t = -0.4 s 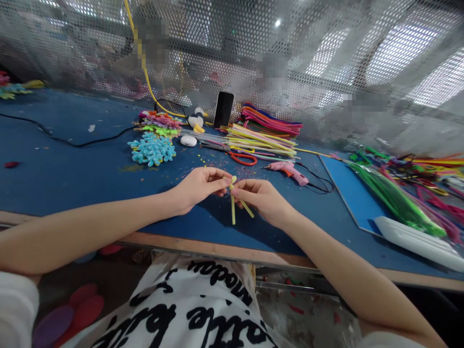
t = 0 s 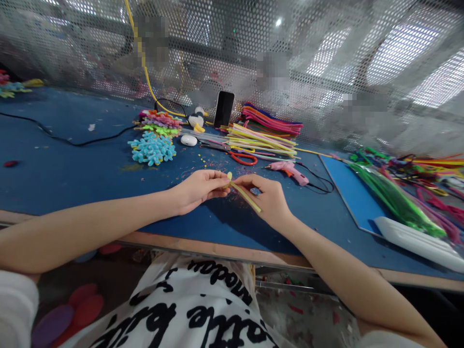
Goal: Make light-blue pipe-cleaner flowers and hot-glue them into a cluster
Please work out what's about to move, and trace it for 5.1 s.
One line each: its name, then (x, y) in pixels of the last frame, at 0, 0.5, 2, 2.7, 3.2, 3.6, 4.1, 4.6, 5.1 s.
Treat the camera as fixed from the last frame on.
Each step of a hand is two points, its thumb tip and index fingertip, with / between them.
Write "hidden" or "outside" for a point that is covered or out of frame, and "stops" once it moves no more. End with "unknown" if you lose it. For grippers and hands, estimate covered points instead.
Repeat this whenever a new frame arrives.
yellow pipe-cleaner flower piece: (238, 189) (239, 190) (240, 184) (239, 185) (239, 179) (239, 180) (239, 185) (237, 181) (234, 187)
left hand: (231, 181)/(229, 183) (237, 187)/(231, 188) (235, 191)/(227, 171) (231, 187)/(226, 174) (228, 172)/(222, 172) (231, 184)/(224, 169) (232, 178)/(226, 179) (233, 184)/(229, 167) (230, 179)/(223, 161)
right hand: (237, 188)/(232, 184) (235, 188)/(232, 186) (235, 188)/(232, 190) (239, 186)/(234, 188) (239, 180)/(238, 183) (236, 183)/(234, 185) (241, 183)/(234, 185) (236, 184)/(237, 190) (245, 175)/(236, 187)

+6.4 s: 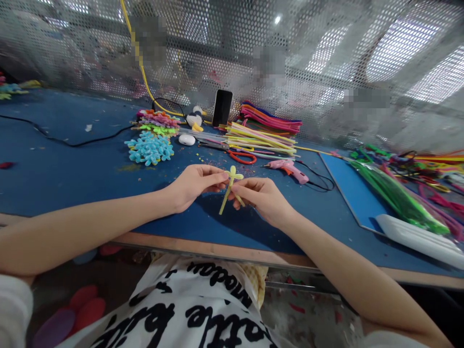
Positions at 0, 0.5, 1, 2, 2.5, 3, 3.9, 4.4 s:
yellow pipe-cleaner flower piece: (231, 186) (234, 190) (232, 197) (228, 191) (229, 194) (226, 183) (231, 188) (239, 183)
left hand: (234, 176)/(229, 180) (234, 182)/(231, 184) (234, 190)/(230, 193) (239, 191)/(230, 192) (241, 195)/(231, 194) (234, 180)/(230, 181) (228, 177)/(230, 183) (236, 178)/(232, 181)
right hand: (231, 186)/(231, 194) (238, 182)/(238, 195) (242, 180)/(242, 201) (240, 177)/(247, 195) (235, 188)/(246, 203) (229, 190)/(230, 196) (236, 189)/(228, 186) (239, 185)/(240, 192)

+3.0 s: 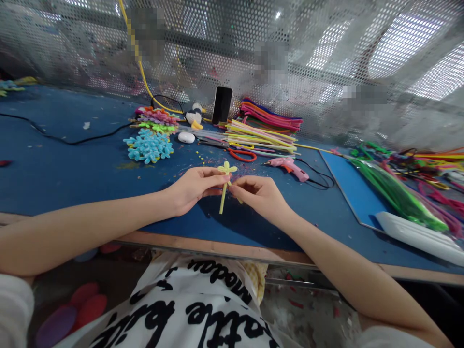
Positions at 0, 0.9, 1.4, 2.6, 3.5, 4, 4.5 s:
yellow pipe-cleaner flower piece: (226, 181) (231, 186) (239, 181) (230, 179) (229, 174) (230, 178) (231, 181)
left hand: (234, 178)/(230, 179) (228, 175)/(230, 181) (237, 176)/(232, 179) (237, 184)/(232, 185) (237, 176)/(231, 179) (237, 180)/(231, 184) (239, 186)/(232, 190)
right hand: (229, 189)/(230, 194) (236, 187)/(228, 184) (239, 183)/(240, 190) (229, 189)/(228, 196) (237, 185)/(232, 183) (235, 187)/(236, 184) (232, 189)/(238, 182)

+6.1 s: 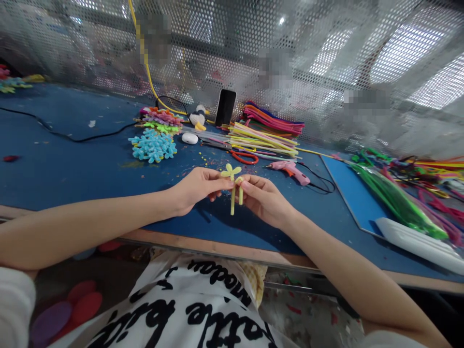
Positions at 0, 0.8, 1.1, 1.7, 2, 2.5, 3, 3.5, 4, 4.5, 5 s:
left hand: (241, 185)/(231, 191) (243, 192)/(233, 193) (243, 196)/(232, 199) (229, 191)/(224, 196) (233, 190)/(228, 194) (239, 194)/(234, 191) (236, 188)/(231, 194) (238, 194)/(234, 196) (232, 189)/(231, 189) (238, 177)/(232, 183) (241, 186)/(234, 185)
right hand: (240, 184)/(237, 185) (239, 187)/(240, 180) (242, 189)/(239, 190) (236, 188)/(238, 193) (245, 177)/(240, 191) (239, 186)/(247, 198) (240, 190)/(238, 184) (244, 190)/(239, 191) (235, 184)/(239, 195) (237, 185)/(239, 194) (238, 183)/(243, 197)

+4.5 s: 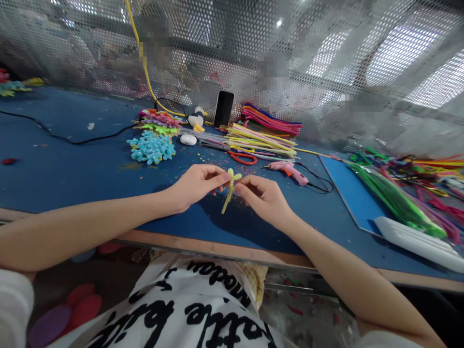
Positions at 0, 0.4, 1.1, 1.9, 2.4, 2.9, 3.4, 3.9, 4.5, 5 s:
yellow pipe-cleaner flower piece: (232, 185) (231, 185) (232, 187) (230, 186) (231, 181) (235, 182) (236, 175) (230, 175) (232, 185) (232, 182)
left hand: (236, 177)/(230, 184) (239, 187)/(232, 186) (241, 190)/(236, 186) (239, 193)/(233, 184) (235, 177)/(228, 177) (240, 189)/(232, 185) (232, 187)/(237, 175) (235, 183)/(230, 182) (237, 189)/(227, 195) (235, 186)/(228, 190)
right hand: (236, 186)/(237, 194) (236, 184)/(241, 197) (238, 190)/(234, 188) (235, 188)/(232, 185) (232, 189)/(234, 193) (236, 186)/(237, 193) (240, 181)/(243, 192) (233, 183)/(240, 193) (235, 186)/(235, 196) (238, 191)/(241, 197)

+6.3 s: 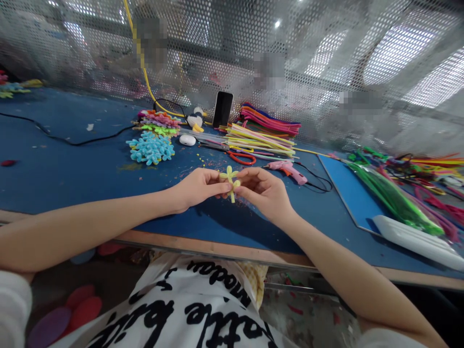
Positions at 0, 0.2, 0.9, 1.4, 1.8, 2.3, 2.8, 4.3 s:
yellow pipe-cleaner flower piece: (231, 182) (231, 182) (232, 183) (230, 182) (232, 187) (231, 184) (230, 182) (222, 179)
left hand: (239, 189)/(231, 193) (238, 191)/(229, 193) (228, 192)/(226, 194) (233, 191)/(228, 194) (234, 199)/(227, 202) (229, 191)/(224, 193) (240, 195)/(230, 196) (237, 182)/(227, 187)
right hand: (234, 189)/(236, 180) (237, 188)/(235, 185) (237, 190)/(235, 194) (243, 181)/(241, 183) (240, 194)/(236, 195) (231, 188)/(235, 195) (238, 186)/(235, 194) (236, 187)/(229, 185)

